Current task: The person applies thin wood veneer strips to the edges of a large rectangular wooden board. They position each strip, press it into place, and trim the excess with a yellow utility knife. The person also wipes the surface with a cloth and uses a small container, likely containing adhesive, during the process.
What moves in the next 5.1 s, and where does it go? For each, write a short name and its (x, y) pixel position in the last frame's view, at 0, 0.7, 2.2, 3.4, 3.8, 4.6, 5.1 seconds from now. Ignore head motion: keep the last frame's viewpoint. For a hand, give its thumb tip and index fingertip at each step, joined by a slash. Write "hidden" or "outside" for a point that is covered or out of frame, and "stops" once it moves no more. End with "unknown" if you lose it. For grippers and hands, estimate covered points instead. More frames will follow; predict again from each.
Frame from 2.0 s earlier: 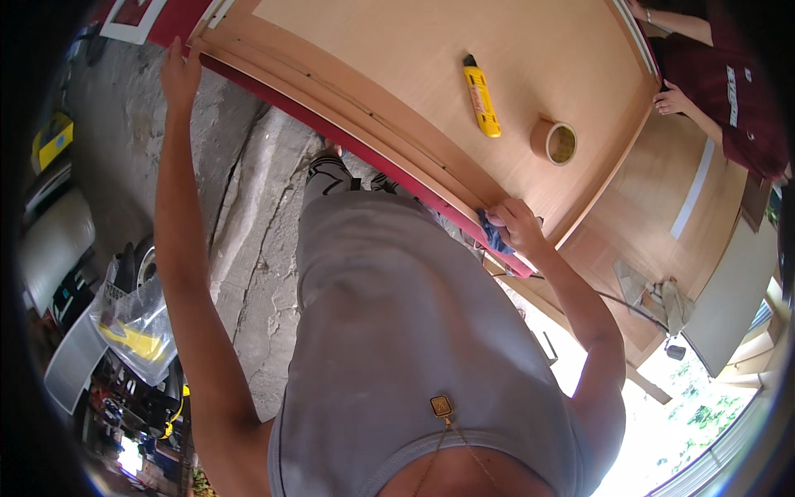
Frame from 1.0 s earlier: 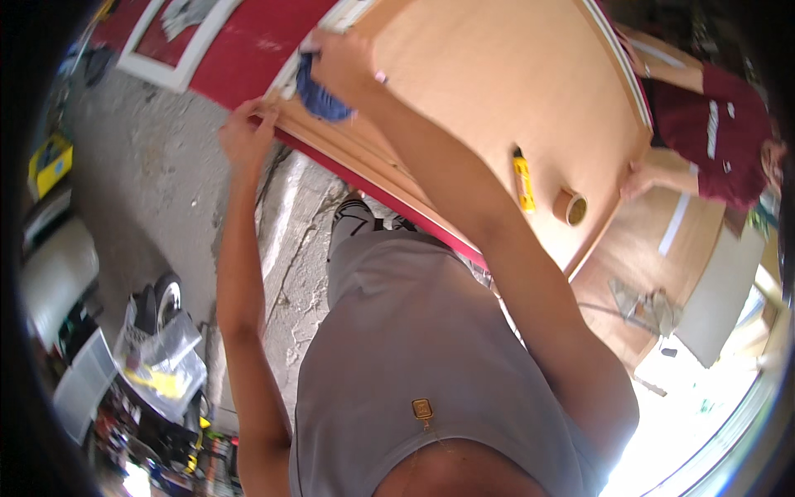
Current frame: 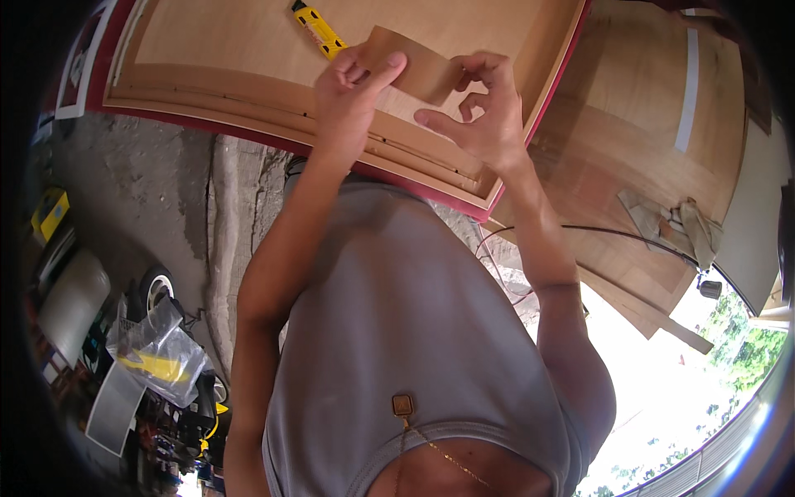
roll of brown tape: (407, 66) (234, 129) (216, 182) (157, 165) (142, 134) (159, 86) (156, 86)
left hand: (400, 55)/(391, 48) (177, 122)/(182, 121) (176, 182)/(178, 184) (143, 160)/(148, 167) (133, 126)/(136, 131) (131, 80)/(126, 87) (129, 79)/(113, 98)
right hand: (424, 107)/(450, 65) (462, 168)/(470, 163) (338, 126)/(336, 126) (130, 83)/(131, 82) (148, 147)/(147, 124) (153, 93)/(165, 91) (150, 92)/(162, 91)

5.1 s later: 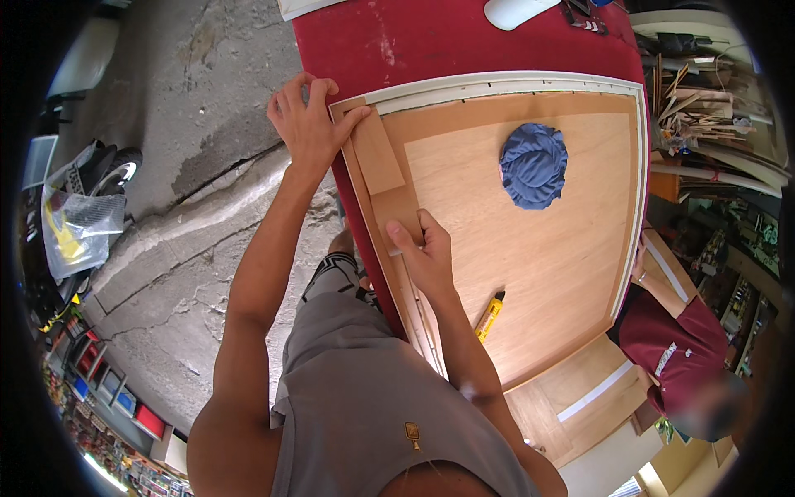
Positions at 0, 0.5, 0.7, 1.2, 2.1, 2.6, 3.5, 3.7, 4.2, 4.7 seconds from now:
roll of brown tape: (397, 221) (402, 233) (409, 244) (425, 318) (447, 396) (447, 387) (443, 381) (444, 381) (458, 401) (459, 413)
left hand: (366, 108)/(333, 88) (374, 135)/(371, 113) (394, 137)/(373, 110) (394, 122)/(367, 102) (399, 116)/(378, 101) (398, 117)/(370, 86) (384, 123)/(368, 90) (414, 156)/(388, 117) (461, 285)/(421, 256) (462, 276)/(425, 246)
right hand: (390, 223)/(391, 222) (389, 242)/(392, 227) (391, 249)/(395, 231) (411, 300)/(413, 285) (441, 377)/(444, 365) (441, 370)/(435, 364) (435, 350)/(427, 366) (437, 345)/(424, 361) (453, 348)/(433, 342) (442, 397)/(454, 386)

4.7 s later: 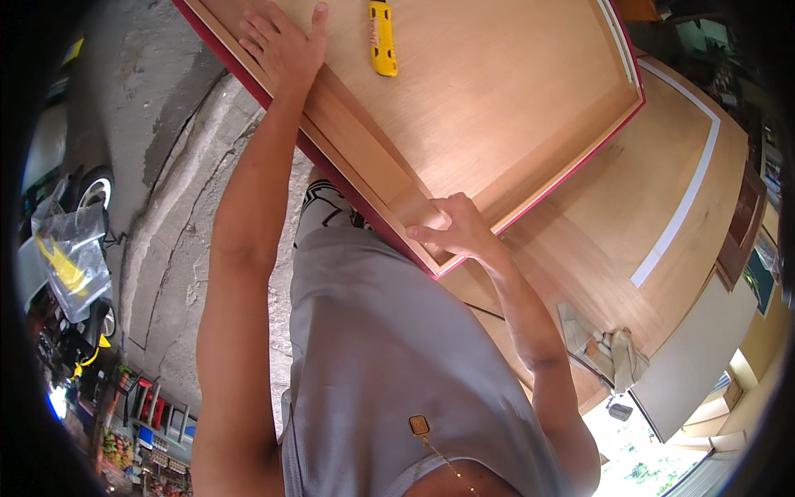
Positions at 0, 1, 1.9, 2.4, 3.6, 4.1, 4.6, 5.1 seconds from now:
roll of brown tape: (421, 221) (465, 290) stops
yellow utility knife: (381, 35) (381, 35) (381, 35) (381, 35) (381, 35) (455, 139) (455, 283) (436, 274)
left hand: (323, 11)/(263, 3) (319, 5)/outside (319, 5)/outside (341, 29)/(274, 8) (252, 57)/(239, 55) (381, 167)/(392, 147) (430, 235)/(431, 227) (429, 234)/(430, 225)
right hand: (409, 227)/(432, 213) (448, 279)/(444, 277) (443, 279)/(441, 274) (436, 266)/(436, 266) (454, 165)/(471, 169) (443, 137)/(460, 124) (435, 276)/(440, 279) (414, 272)/(422, 277)

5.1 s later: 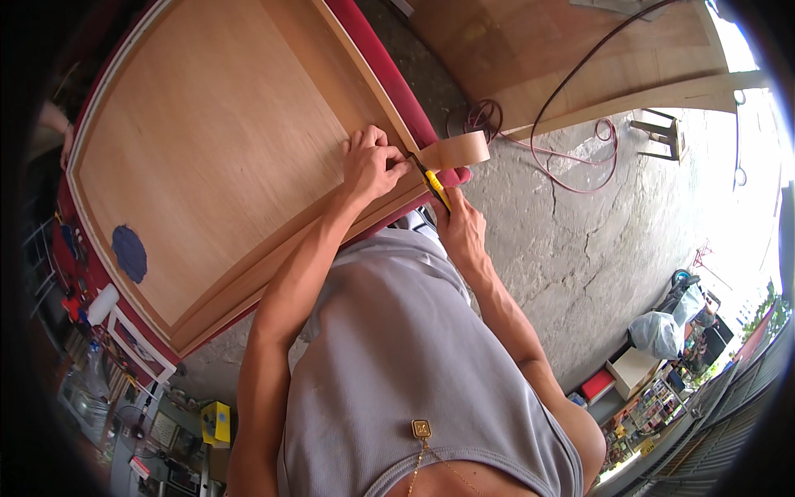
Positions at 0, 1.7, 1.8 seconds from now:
yellow utility knife: (434, 185) (444, 213) (444, 214)
right hand: (434, 200)/(445, 190) (445, 231)/(453, 223) (446, 232)/(453, 224)

